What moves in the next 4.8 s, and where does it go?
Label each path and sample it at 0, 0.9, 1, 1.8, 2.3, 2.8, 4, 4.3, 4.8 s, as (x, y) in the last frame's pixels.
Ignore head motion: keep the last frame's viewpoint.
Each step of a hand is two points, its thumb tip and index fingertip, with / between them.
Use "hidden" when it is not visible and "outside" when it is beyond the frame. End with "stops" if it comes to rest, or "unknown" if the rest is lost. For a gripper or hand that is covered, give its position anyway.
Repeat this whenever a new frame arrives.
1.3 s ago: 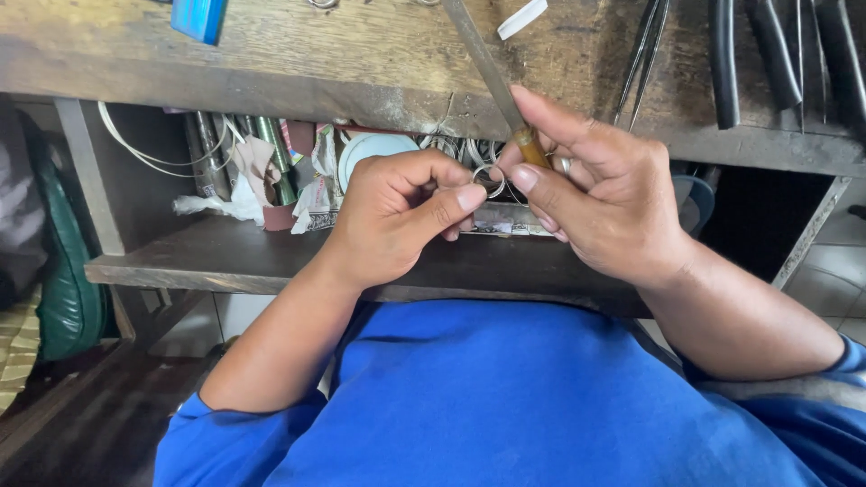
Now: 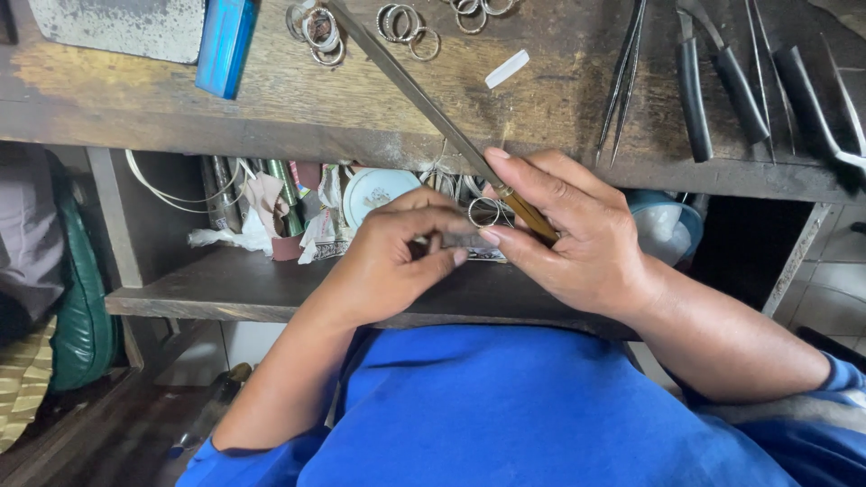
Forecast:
long metal file with amber handle: (440, 122) (437, 120) (436, 120) (437, 122) (438, 125) (437, 131) (518, 187) (511, 199) (493, 187)
silver ring: (483, 212) (481, 209) (482, 209) (481, 210) (482, 210) (482, 211) (431, 159) stops
left hand: (465, 250)/(475, 230) (461, 246)/(480, 197) (469, 251)/(479, 250) (455, 228)/(465, 218) (455, 225)/(467, 221) (450, 217)/(470, 232) (420, 163)/(431, 167) stops
right hand: (484, 227)/(498, 155) (481, 222)/(495, 154) (483, 222)/(496, 154) (479, 224)/(496, 154) (481, 226)/(496, 156) (483, 225)/(496, 160) (554, 228)/(539, 193) (553, 229)/(533, 200) (536, 221)/(518, 187)

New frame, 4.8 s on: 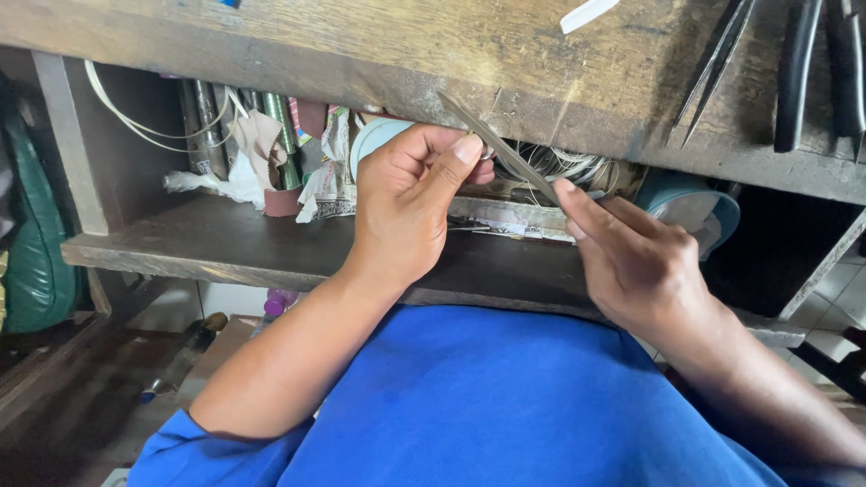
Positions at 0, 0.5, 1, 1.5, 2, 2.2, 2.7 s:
long metal file with amber handle: (536, 180) (527, 158) (518, 142) (563, 213) (525, 180) (521, 131) (418, 268)
silver ring: (482, 146) (492, 142) (498, 146) (488, 146) (488, 160) (511, 200) hidden
left hand: (472, 145)/(476, 151) (482, 140)/(485, 150) (485, 144)/(490, 154) (478, 144)/(481, 153) (477, 154)/(482, 161) (508, 197)/(512, 200) (480, 221)/(481, 265)
right hand: (576, 220)/(567, 185) (572, 207)/(566, 166) (571, 202)/(560, 157) (592, 257)/(590, 215) (570, 231)/(550, 196) (586, 222)/(561, 170) (531, 298)/(505, 284)

